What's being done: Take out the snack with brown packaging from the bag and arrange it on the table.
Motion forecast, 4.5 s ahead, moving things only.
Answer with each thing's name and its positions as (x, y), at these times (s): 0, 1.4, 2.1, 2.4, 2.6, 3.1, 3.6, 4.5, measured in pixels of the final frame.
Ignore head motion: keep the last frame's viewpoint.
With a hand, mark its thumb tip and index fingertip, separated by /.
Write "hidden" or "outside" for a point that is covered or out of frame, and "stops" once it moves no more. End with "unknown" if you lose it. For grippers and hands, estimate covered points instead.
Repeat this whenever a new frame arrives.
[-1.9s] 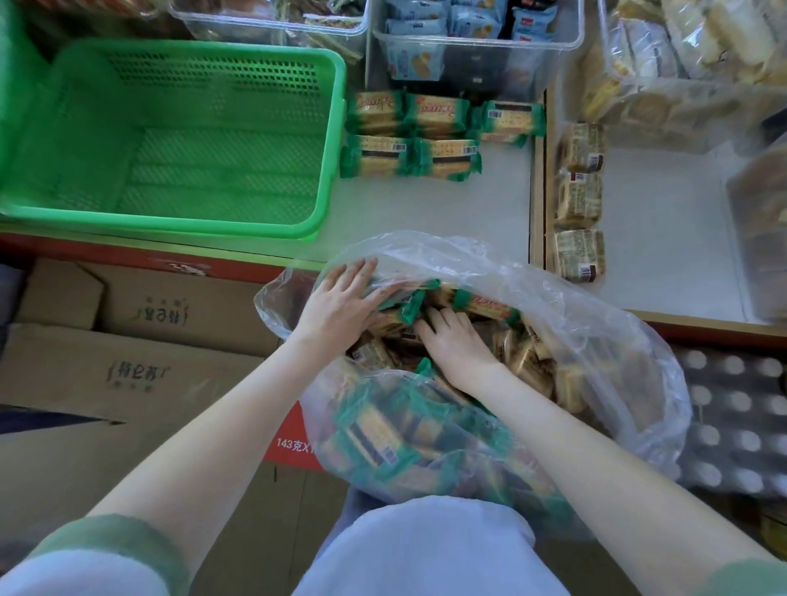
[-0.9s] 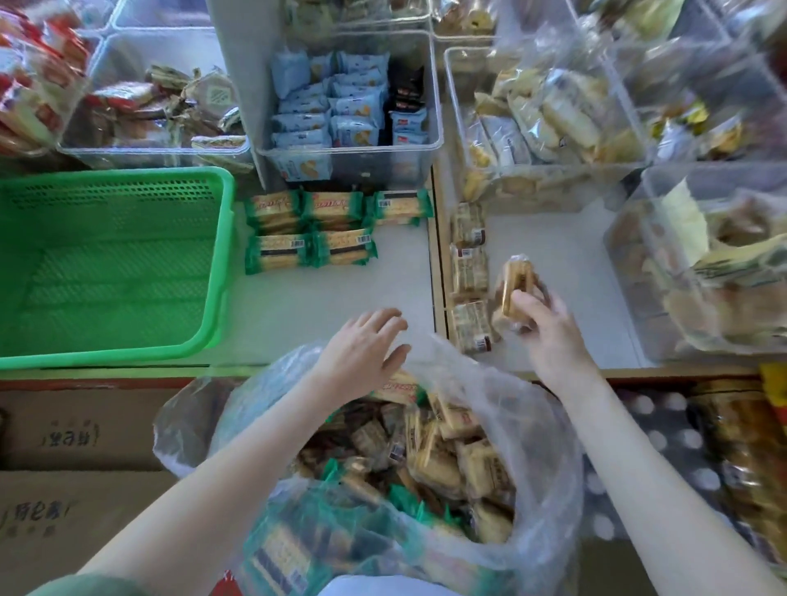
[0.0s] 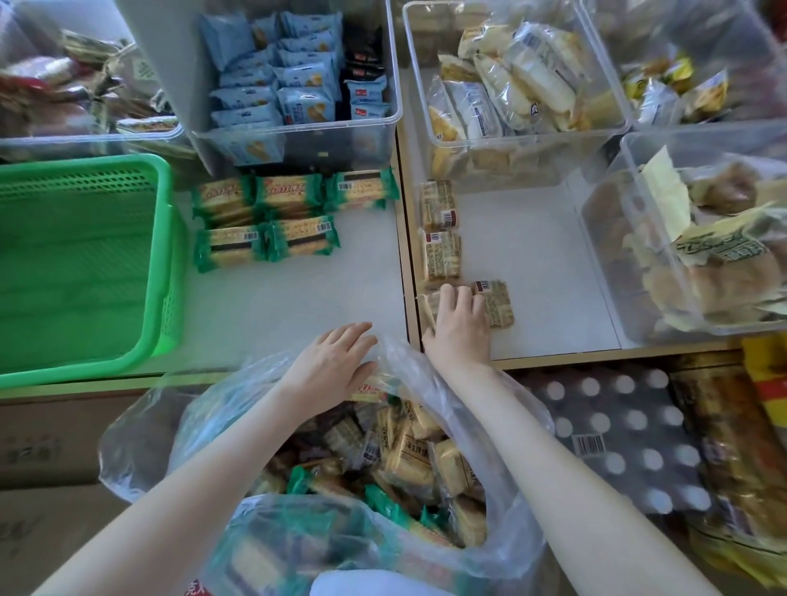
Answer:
clear plastic bag of snacks: (350, 473) (354, 490) (356, 481) (359, 475) (356, 485) (341, 502) (358, 487) (354, 494)
brown snack pack: hidden (473, 335) (498, 305) stops
brown snack pack: hidden hidden hidden hidden hidden (403, 413) (553, 311) (534, 307)
left hand: (372, 362)/(367, 345) (320, 416)/(329, 373) (338, 390)/(344, 352) (308, 410)/(317, 373) (293, 427)/(306, 387) (321, 423)/(335, 385) (425, 396)/(416, 359) (345, 396)/(355, 355)
right hand: (433, 322)/(446, 287) (468, 326)/(487, 310) (477, 294)/(506, 265) (360, 454)/(343, 408) (391, 450)/(366, 413) (378, 445)/(381, 389) (543, 334)/(562, 293) (449, 369)/(442, 316)

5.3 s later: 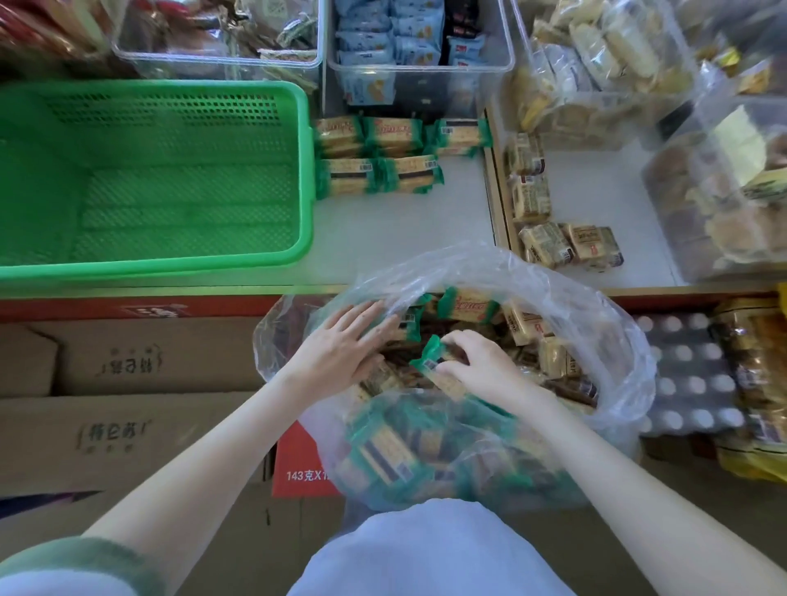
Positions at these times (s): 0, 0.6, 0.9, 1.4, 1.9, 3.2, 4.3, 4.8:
clear plastic bag of snacks: (461, 381) (442, 352) (442, 352) (442, 352) (474, 370) (453, 325) (462, 370) (462, 387)
green-edged cracker pack: (443, 369) (433, 179) (470, 170) (458, 167) (458, 167) hidden hidden hidden
green-edged cracker pack: hidden hidden hidden hidden hidden hidden (381, 307) (443, 252)
left hand: (378, 351)/(385, 318) (347, 218)/(341, 184) (337, 202)/(331, 165) (337, 203)/(331, 175) (365, 339)/(381, 310) (394, 214)/(386, 221) (353, 304)/(352, 293) (373, 252)/(371, 239)
right hand: (437, 359)/(439, 335) (446, 186)/(443, 183) (476, 176)/(489, 182) (453, 192)/(465, 165) (397, 352)/(394, 308) (478, 171)/(465, 145) (420, 309)/(399, 295) (467, 262)/(452, 235)

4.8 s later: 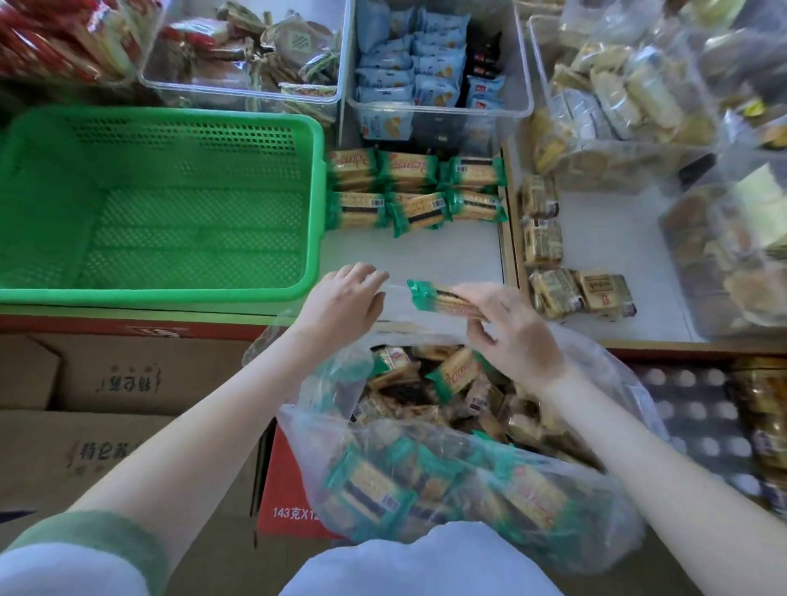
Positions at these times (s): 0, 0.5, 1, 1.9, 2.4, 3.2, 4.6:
clear plastic bag of snacks: (461, 436) (448, 392) (448, 392) (472, 421) (462, 437) stops
brown snack pack: hidden hidden hidden (362, 413) (627, 306) (644, 296) (633, 290)
green-edged cracker pack: (449, 301) (467, 195) (475, 201) stops
left hand: (379, 292)/(377, 278) (348, 257)/(346, 229) (373, 272)/(372, 263) (347, 434)/(339, 362) (511, 358)/(504, 323) (572, 333)/(530, 318) (379, 445)/(378, 384)
right hand: (474, 312)/(460, 285) (496, 210)/(475, 180) (475, 241)/(469, 194) (365, 432)/(368, 373) (610, 316)/(645, 287) (641, 306)/(651, 279) (447, 425)/(425, 393)

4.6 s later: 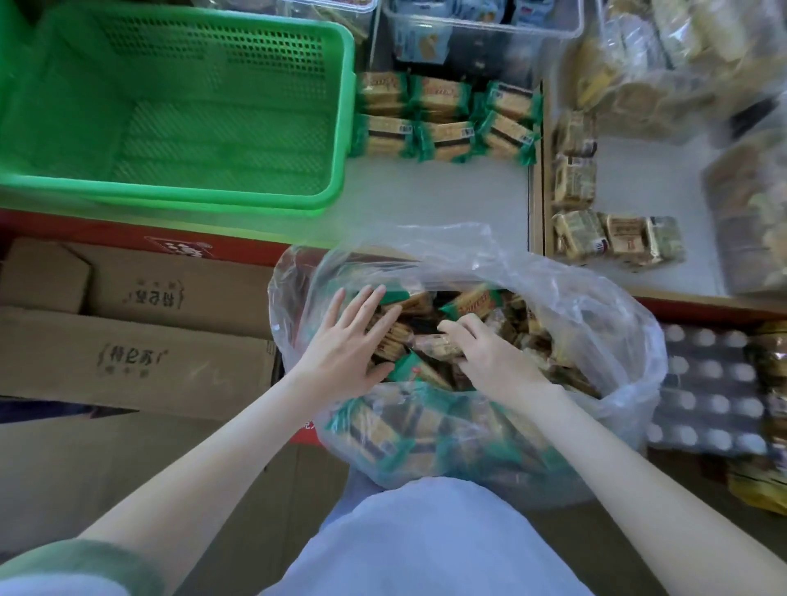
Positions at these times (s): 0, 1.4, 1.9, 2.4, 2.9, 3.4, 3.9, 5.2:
clear plastic bag of snacks: (473, 362) (506, 354) (481, 353) (472, 362) (472, 359) (499, 356) (468, 367) (441, 348)
brown snack pack: (438, 345) (688, 254) (688, 254) (688, 254) hidden hidden hidden hidden
brown snack pack: hidden hidden hidden (476, 293) (703, 252) (691, 242) (699, 244) (699, 244)
left hand: (390, 364)/(393, 307) (557, 265)/(534, 259) (331, 318)/(343, 288) (381, 298)/(390, 278) (557, 277)/(573, 255) (553, 280)/(563, 266) (385, 312)/(397, 275) (357, 199)/(358, 178)
right hand: (458, 351)/(439, 318) (644, 238)/(650, 208) (423, 365)/(418, 327) (478, 308)/(478, 277) (723, 244)/(733, 244) (710, 240)/(725, 225) (505, 288)/(486, 264) (505, 175)/(518, 163)

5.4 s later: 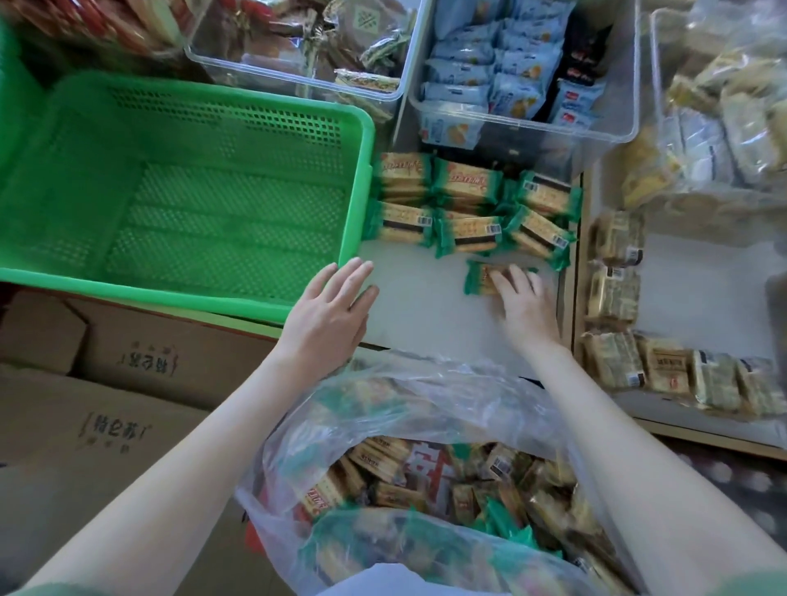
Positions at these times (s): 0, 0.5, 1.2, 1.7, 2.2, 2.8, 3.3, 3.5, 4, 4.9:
clear plastic bag of snacks: (437, 485) (466, 502) (484, 502) (456, 524) (463, 524) (480, 488) (467, 515) (458, 504) (476, 510) (474, 498)
brown snack pack: hidden hidden (370, 439) (471, 466) (722, 402) (643, 303) (660, 310) stops
brown snack pack: hidden hidden hidden hidden hidden hidden hidden hidden (395, 481) (703, 304)
green-edged cracker pack: (494, 279) (512, 278) stops
left hand: (361, 310)/(365, 286) (391, 430)/(403, 409) (303, 435)/(343, 399) (404, 436)/(425, 407) (584, 431)/(564, 402) (605, 405)/(576, 363) (493, 425)/(477, 391) (409, 443)/(416, 406) (310, 449)/(341, 415) (586, 363)/(585, 344)
right hand: (507, 304)/(502, 268) (493, 322)/(485, 291) (395, 497)/(380, 469) (486, 497)/(487, 449) (742, 422)/(742, 395) (671, 314)/(672, 279) (560, 435)/(543, 406) (467, 501)/(447, 472) (437, 508)/(395, 474) (711, 308)/(731, 284)

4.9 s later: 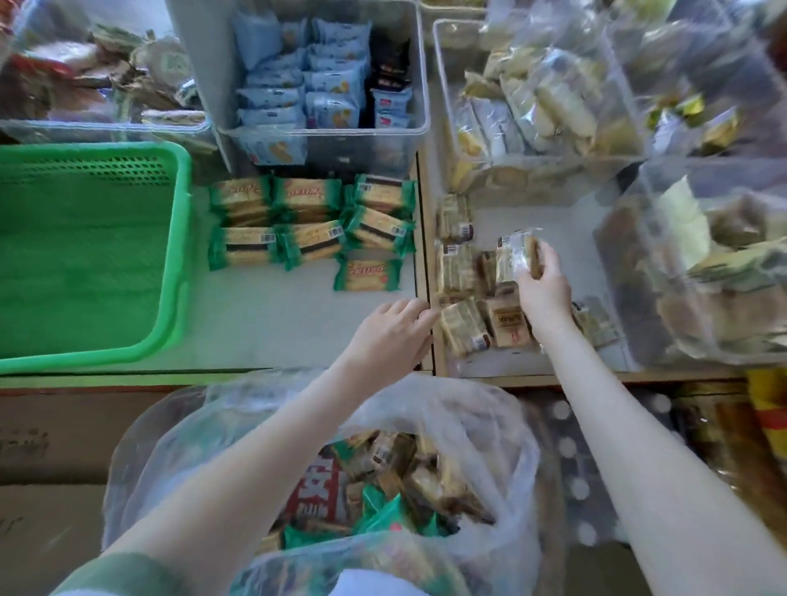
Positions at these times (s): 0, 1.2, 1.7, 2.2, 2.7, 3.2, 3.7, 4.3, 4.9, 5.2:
clear plastic bag of snacks: (338, 492) (378, 496) (362, 506) (346, 489) (346, 489) (346, 489) (381, 482) (343, 515) (340, 464) (340, 464)
brown snack pack: (516, 259) (498, 263) stops
brown snack pack: hidden (262, 459) (294, 459) (559, 276) (529, 270) (529, 273) (529, 273) (529, 273) (529, 273) hidden
brown snack pack: hidden hidden hidden hidden hidden hidden (257, 538) (312, 453) (546, 267) (533, 270)
left hand: (425, 335)/(426, 318) (178, 475)/(223, 429) (243, 447)/(266, 404) (458, 355)/(459, 312) (487, 341)/(483, 289) (326, 403)/(325, 375) (209, 496)/(223, 446) (261, 451)/(279, 411) (488, 317)/(481, 270) (485, 312)/(473, 269)
right hand: (523, 261)/(537, 237) (300, 509)/(268, 478) (330, 490)/(269, 465) (568, 288)/(590, 242) (547, 274)/(538, 243) (381, 398)/(362, 360) (281, 551)/(246, 525) (327, 464)/(309, 430) (563, 246)/(568, 235) (543, 254)/(545, 233)

